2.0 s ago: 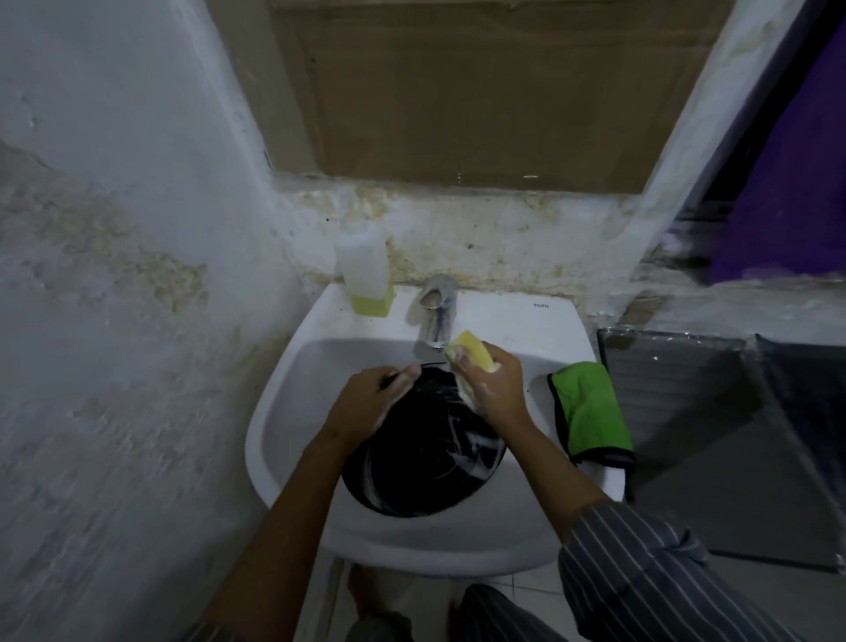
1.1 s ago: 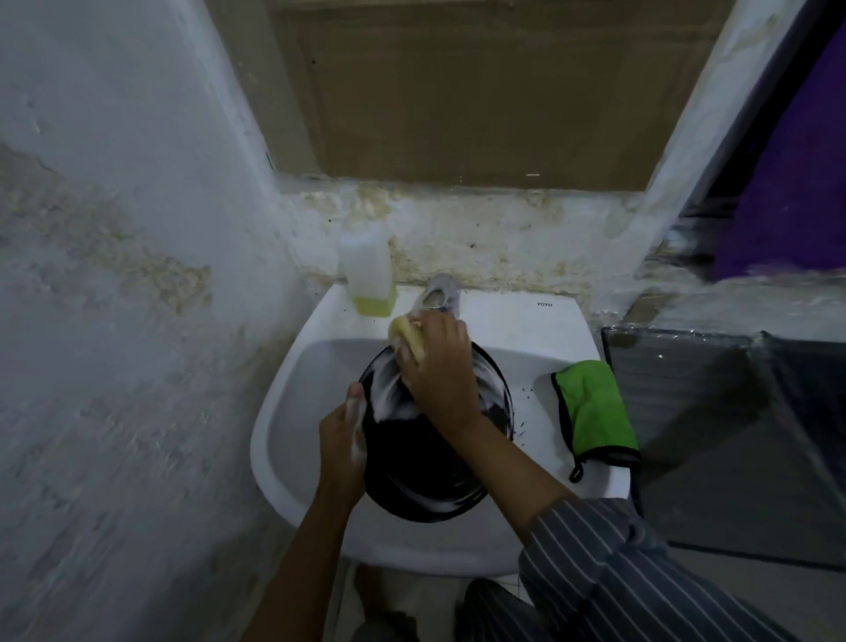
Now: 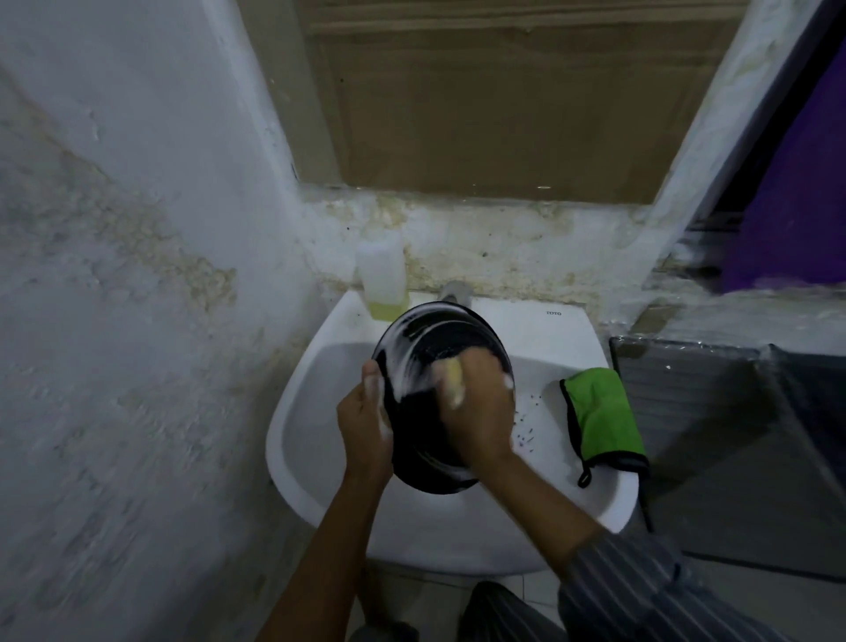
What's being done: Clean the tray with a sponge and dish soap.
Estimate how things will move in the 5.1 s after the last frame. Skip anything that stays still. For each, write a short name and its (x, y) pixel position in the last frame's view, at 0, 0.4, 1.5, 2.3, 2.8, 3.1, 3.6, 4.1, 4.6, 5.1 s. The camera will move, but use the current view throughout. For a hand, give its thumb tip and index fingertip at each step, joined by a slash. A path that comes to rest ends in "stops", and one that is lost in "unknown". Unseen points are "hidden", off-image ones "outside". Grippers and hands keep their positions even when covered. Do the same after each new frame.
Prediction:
round black tray: (442, 397) (454, 413) (492, 427) (449, 436) (435, 442) (446, 456) (431, 456) (445, 448) (472, 466) (463, 462)
yellow sponge: (451, 381) (467, 347) (561, 421) (549, 421) (392, 456) (455, 422) (471, 427) (425, 434) (456, 394) (463, 434)
left hand: (370, 365)/(401, 377) (381, 368)/(409, 409) (471, 422)/(437, 451) (389, 436)/(381, 421) (357, 418)/(365, 410) (379, 420)/(382, 406) (364, 412)/(378, 417) (367, 409)/(382, 419) (397, 420)/(410, 438) (386, 420)/(402, 430)
right hand: (440, 363)/(455, 376) (458, 337)/(471, 338) (574, 347)/(524, 380) (531, 404)/(556, 412) (393, 458)/(396, 436) (456, 411)/(461, 391) (471, 432)/(475, 409) (438, 431)/(431, 417) (456, 391)/(461, 391) (465, 434)/(458, 414)

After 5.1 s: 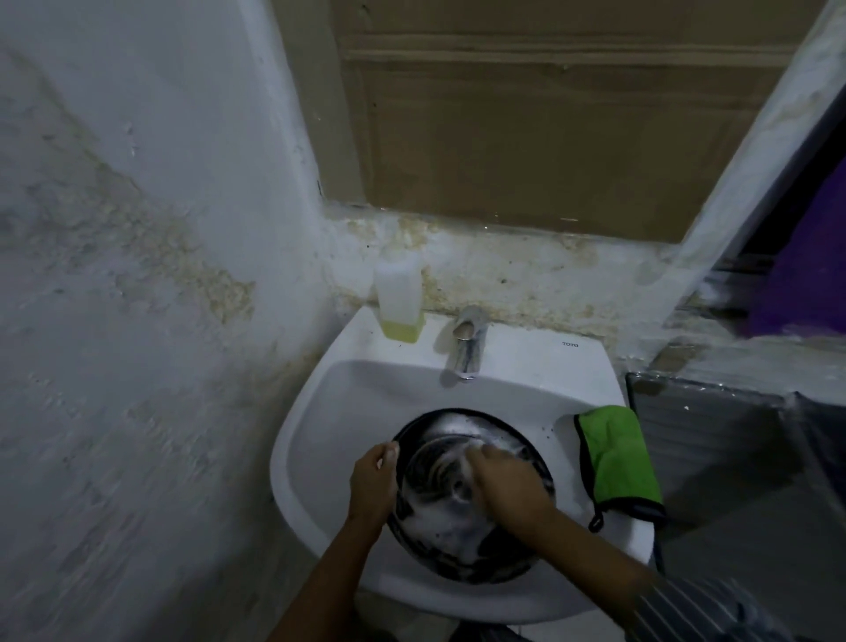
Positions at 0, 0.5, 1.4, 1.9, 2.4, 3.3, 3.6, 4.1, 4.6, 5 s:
round black tray: (469, 495) (467, 494) (471, 489) (461, 492) (464, 481) (448, 469) (451, 464) (486, 484) (487, 475) (476, 469)
yellow sponge: (471, 465) (446, 501) (420, 440) (440, 407) (408, 493) (472, 446) (427, 517) (527, 427) (523, 402) (513, 378)
left hand: (393, 445)/(408, 457) (390, 437)/(401, 453) (402, 425)/(412, 441) (386, 425)/(399, 433) (384, 430)/(399, 429) (368, 425)/(380, 424) (367, 425)/(380, 430) (429, 401)/(446, 424) (443, 398)/(439, 438) (449, 394)/(430, 439)
right hand: (473, 465)/(466, 443) (456, 502)/(438, 478) (426, 445)/(422, 431) (430, 437)/(437, 438) (404, 499)/(405, 473) (480, 449)/(478, 431) (420, 563)/(423, 501) (496, 447)/(502, 438) (510, 397)/(523, 383) (500, 377)/(513, 366)

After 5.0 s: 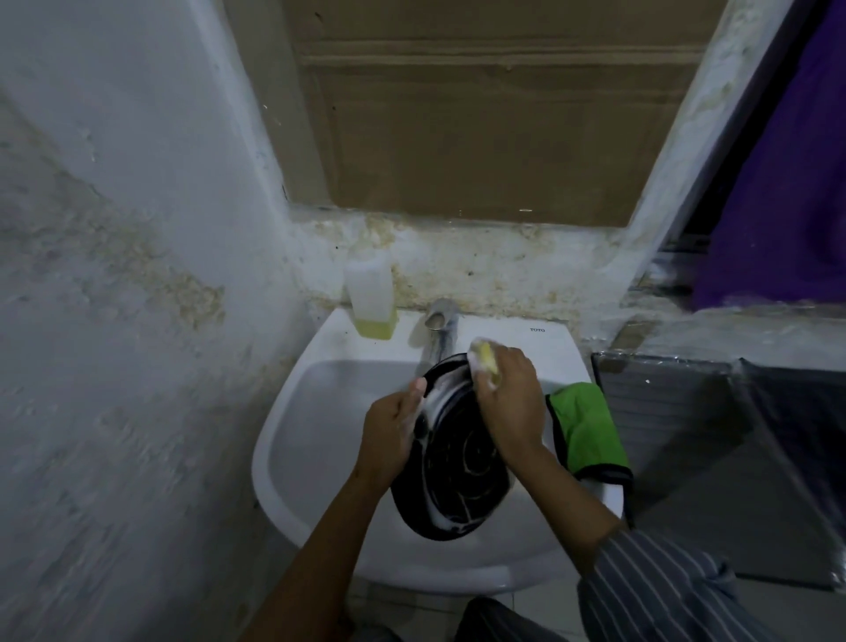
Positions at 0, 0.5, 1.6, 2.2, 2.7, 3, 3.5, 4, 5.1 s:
round black tray: (455, 447) (463, 446) (418, 419) (380, 443) (400, 442) (399, 471) (408, 473) (386, 462) (397, 465)
yellow sponge: (484, 361) (450, 402) (425, 412) (348, 505) (384, 497) (474, 429) (390, 385) (477, 447) (434, 469)
left hand: (425, 380)/(409, 424) (392, 392)/(423, 407) (334, 390)/(363, 393) (299, 437)/(323, 438) (319, 433)/(345, 434) (322, 439)/(352, 444) (347, 422)/(373, 440) (303, 436)/(326, 436) (335, 442)/(343, 439)
right hand: (472, 360)/(484, 351) (451, 408)/(452, 386) (423, 417)/(419, 401) (341, 493)/(359, 479) (379, 504)/(394, 486) (474, 420)/(478, 431) (392, 384)/(391, 374) (480, 427)/(469, 428) (430, 456)/(433, 452)

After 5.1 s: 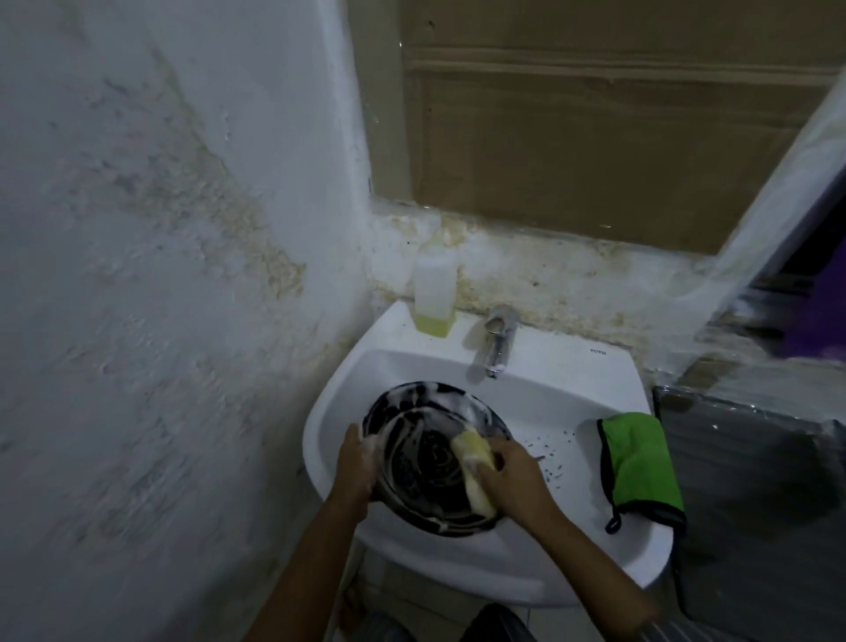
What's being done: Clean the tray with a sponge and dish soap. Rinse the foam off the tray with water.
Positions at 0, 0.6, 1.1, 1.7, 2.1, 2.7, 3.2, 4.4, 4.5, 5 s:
round black tray: (438, 458) (440, 452) (458, 464) (471, 473) (475, 468) (478, 453) (484, 473) (492, 464) (487, 466) (482, 468)
yellow sponge: (475, 469) (470, 470) (473, 456) (586, 378) (569, 337) (579, 345) stops
left hand: (383, 424)/(390, 424) (374, 410)/(383, 419) (389, 430)/(403, 442) (408, 429)/(402, 435) (414, 421)/(400, 428) (430, 396)/(431, 414) (463, 402)/(457, 419) (450, 410)/(442, 409) (446, 406)/(440, 407) (463, 396)/(462, 394)
right hand: (471, 456)/(474, 454) (474, 456)/(466, 438) (469, 449)/(473, 424) (583, 363)/(575, 373) (555, 351)/(585, 336) (501, 318)/(491, 307) (536, 394)/(542, 393) (550, 455)/(546, 459) (542, 457)/(549, 460) (495, 407)/(488, 409)

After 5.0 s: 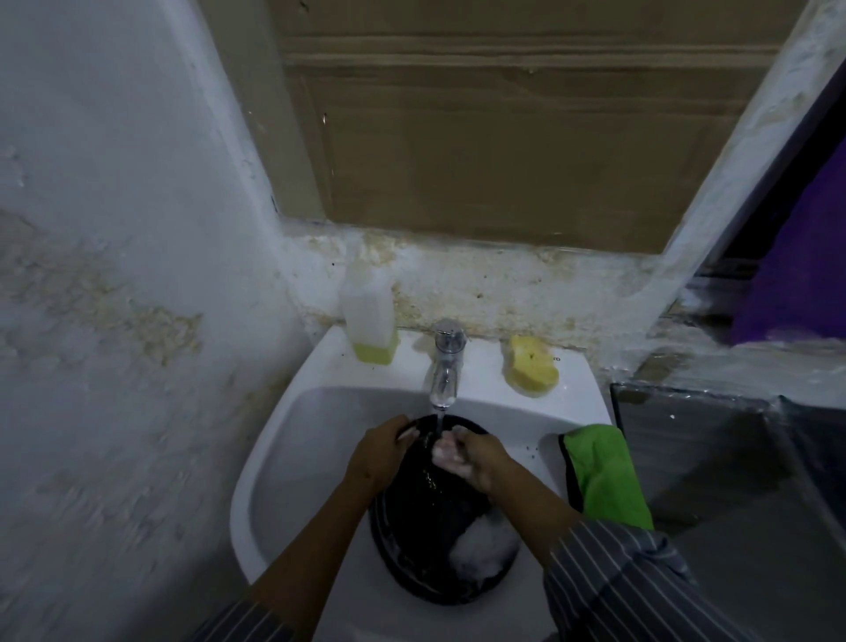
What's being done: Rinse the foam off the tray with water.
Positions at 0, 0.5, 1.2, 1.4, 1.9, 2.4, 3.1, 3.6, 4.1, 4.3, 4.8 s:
round black tray: (444, 508) (456, 497) (483, 499) (482, 500) (465, 492) (446, 489) (419, 486) (447, 496) (449, 520) (437, 525) (408, 502)
left hand: (415, 430)/(415, 426) (432, 428)/(429, 426) (469, 428)/(448, 441) (437, 411)/(441, 432) (422, 449)/(413, 440) (400, 427)/(395, 428) (369, 426)/(376, 420) (382, 469)/(379, 453) (434, 452)/(439, 448) (428, 450)/(430, 444) (409, 431)/(413, 427)
right hand: (452, 435)/(444, 441) (448, 430)/(439, 447) (490, 425)/(495, 421) (502, 418)/(502, 411) (513, 452)/(521, 448) (495, 470)/(494, 472) (461, 469)/(470, 483) (493, 462)/(490, 475) (497, 469)/(507, 479) (486, 468)/(491, 478) (448, 443)/(448, 449)

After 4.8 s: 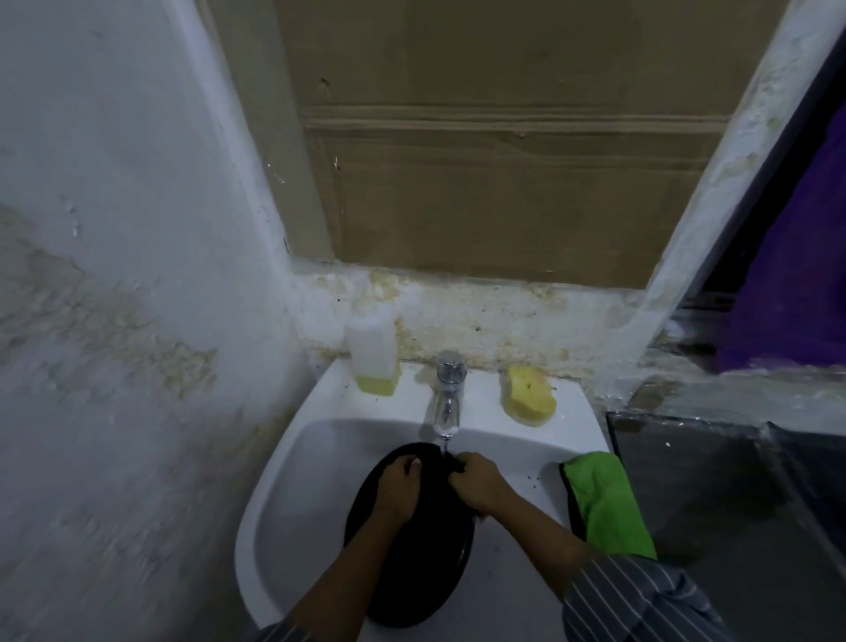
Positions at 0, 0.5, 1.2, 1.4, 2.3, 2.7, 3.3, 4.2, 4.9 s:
round black tray: (412, 535) (412, 534) (418, 523) (415, 526) (421, 524) (454, 510) (450, 519) (453, 523) (461, 510)
left hand: (412, 462)/(416, 459) (423, 448)/(428, 459) (427, 451)/(405, 460) (403, 461)/(377, 450) unknown
right hand: (451, 474)/(451, 479) (451, 473)/(457, 482) (449, 468)/(451, 459) (444, 454)/(440, 451) (471, 485)/(448, 466) (486, 508)/(506, 531) (497, 446)/(489, 489) (485, 438)/(480, 463) (486, 434)/(486, 465)

